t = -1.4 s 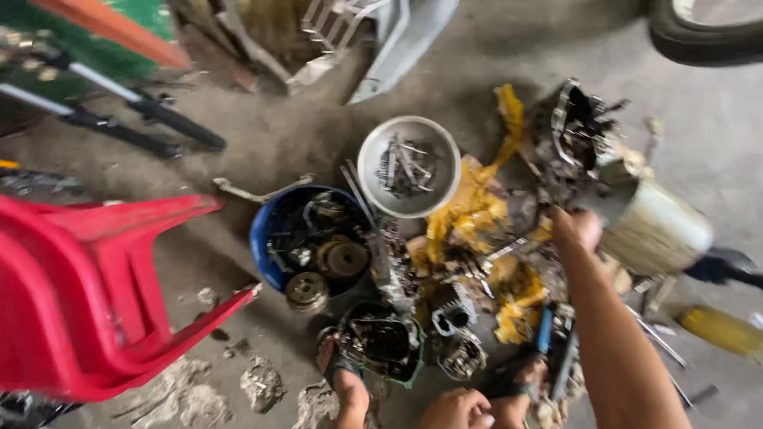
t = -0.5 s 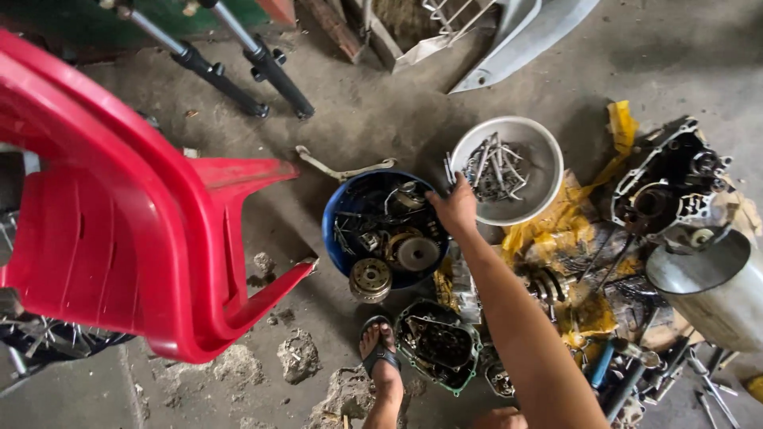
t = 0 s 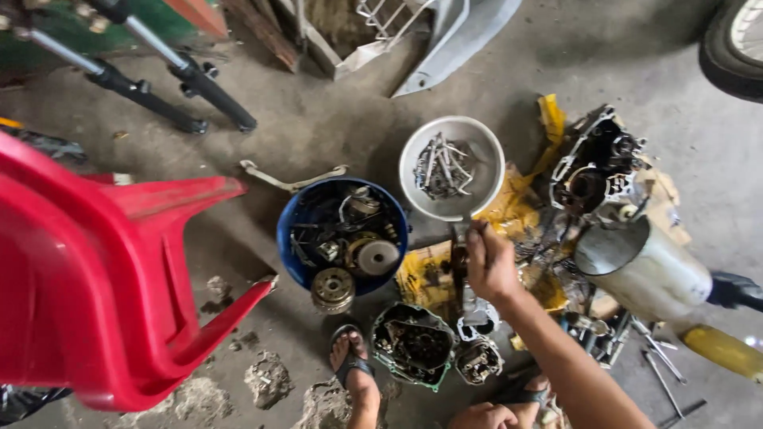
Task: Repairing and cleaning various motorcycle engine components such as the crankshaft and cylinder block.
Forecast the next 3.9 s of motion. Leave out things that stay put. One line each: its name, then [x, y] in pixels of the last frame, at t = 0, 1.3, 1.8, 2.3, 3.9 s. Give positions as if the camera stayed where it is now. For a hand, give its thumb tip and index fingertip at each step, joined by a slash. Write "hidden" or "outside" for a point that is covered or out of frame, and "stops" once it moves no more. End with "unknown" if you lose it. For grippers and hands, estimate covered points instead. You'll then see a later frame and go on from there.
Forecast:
blue basin of engine parts: [342, 237] [342, 237] [342, 237] [360, 220] [437, 245]
crankcase half with long studs: [465, 262] [589, 141] stops
left hand: outside/[510, 423] [478, 338]/[482, 338] [409, 324]/[411, 316] [412, 332]/[412, 322] [418, 341]/[418, 332]
right hand: [474, 233]/[468, 236] [537, 265]/[523, 233] [464, 301]/[466, 294] [407, 245]/[415, 230] [493, 264]/[490, 251]

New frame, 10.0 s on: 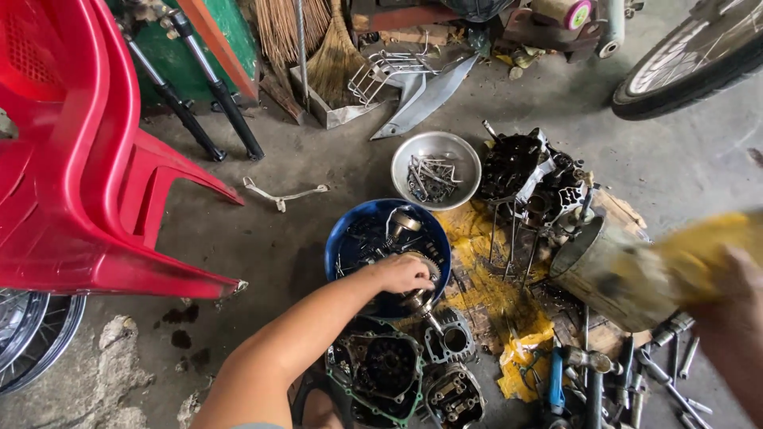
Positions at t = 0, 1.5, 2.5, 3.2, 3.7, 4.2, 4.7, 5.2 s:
plastic bottle of yellow liquid: hidden [466, 260] [470, 262] [472, 266] [493, 277] [486, 271] [474, 265] [469, 268]
left hand: [430, 291]/[421, 282] [403, 256]/[401, 254] [391, 253]/[397, 250] [392, 257]/[387, 258] [386, 259]/[393, 255] [388, 256]/[392, 254] [397, 257]/[392, 259] [399, 264]/[392, 259]

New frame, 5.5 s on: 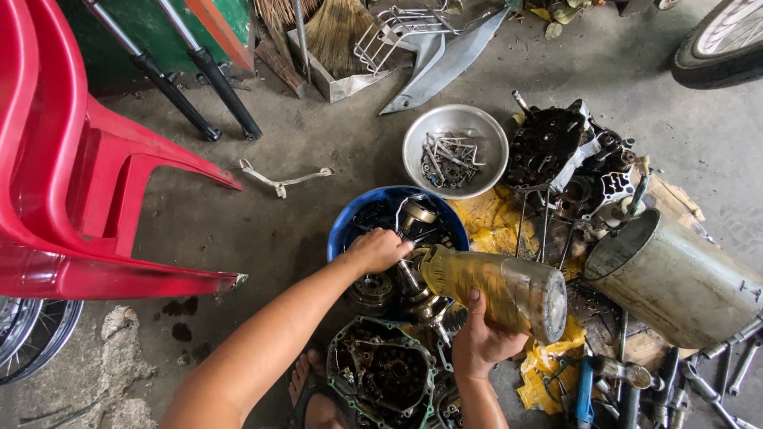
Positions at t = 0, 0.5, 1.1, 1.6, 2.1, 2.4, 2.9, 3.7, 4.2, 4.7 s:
metal crankshaft: [424, 302] [426, 301] [426, 299] [428, 298] [421, 290] [424, 290] [405, 285] [424, 279] [418, 295] [422, 286]
plastic bottle of yellow liquid: [496, 288] [489, 287] [489, 280] [490, 274] [484, 269] [517, 264] [619, 304] [581, 375] [506, 343] [539, 359]
left hand: [412, 245]/[394, 255] [399, 256]/[403, 250] [405, 267]/[403, 263] [416, 260]/[415, 265] [430, 298]/[416, 285] [457, 299]/[415, 272] [417, 277]/[406, 273] [387, 263]/[421, 250] [392, 270]/[426, 256] [397, 267]/[423, 250]
right hand: [480, 294]/[514, 291] [473, 293]/[505, 288] [471, 290]/[502, 277] [472, 289]/[497, 272] [467, 287]/[493, 267] [494, 277]/[536, 258] [607, 311]/[659, 304] [533, 425]/[577, 362] [475, 376]/[524, 332] [496, 388]/[559, 346]

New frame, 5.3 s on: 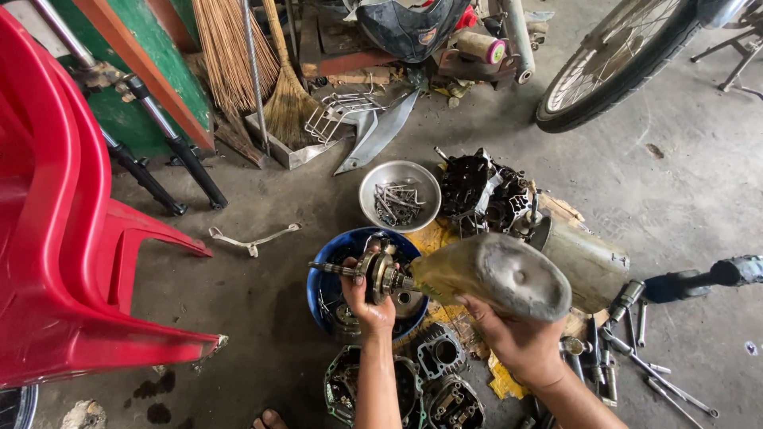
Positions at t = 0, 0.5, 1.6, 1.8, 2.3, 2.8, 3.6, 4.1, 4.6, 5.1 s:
metal crankshaft: [379, 276] [382, 287] [399, 288] [396, 291] [388, 283] [402, 276] [405, 292] [407, 288] [419, 290] [408, 294]
plastic bottle of yellow liquid: [491, 275] [492, 273] [480, 275] [483, 270] [476, 275] [468, 290] [480, 272] [488, 296] [478, 282] [500, 253]
left hand: [359, 277]/[356, 256] [350, 277]/[365, 262] [387, 282]/[389, 272] [384, 285]/[386, 275] [376, 279]/[383, 265] [385, 276]/[407, 253] [401, 279]/[411, 269] [443, 286]/[420, 259] [454, 296]/[399, 245] [390, 279]/[390, 245]
right hand: [472, 304]/[494, 263] [468, 304]/[486, 274] [460, 305]/[483, 265] [462, 303]/[481, 264] [458, 307]/[475, 268] [459, 316]/[480, 277] [460, 305]/[481, 265] [485, 330]/[506, 272] [468, 307]/[490, 264] [476, 284]/[500, 244]

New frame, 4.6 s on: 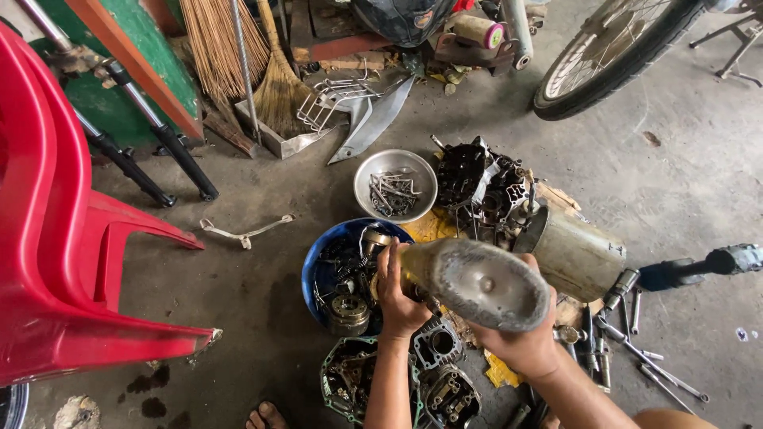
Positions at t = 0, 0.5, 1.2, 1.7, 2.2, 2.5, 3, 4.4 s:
metal crankshaft: [414, 286] [403, 290] [377, 290] [377, 284] [384, 291] [386, 305] [380, 288] [379, 293]
plastic bottle of yellow liquid: [475, 279] [497, 250] [472, 269] [435, 287] [458, 277] [461, 271] [462, 277] [514, 325]
left hand: [449, 292]/[394, 240] [384, 275]/[384, 239] [348, 276]/[369, 254] [367, 267]/[384, 253] [371, 278]/[382, 256] [368, 283]/[387, 252] [359, 277]/[378, 259] [354, 283]/[369, 272]
right hand: [464, 304]/[487, 261] [472, 281]/[497, 240] [452, 301]/[469, 260] [435, 320]/[447, 278] [450, 309]/[468, 266] [446, 306]/[465, 260] [447, 305]/[465, 267] [513, 316]/[524, 323]

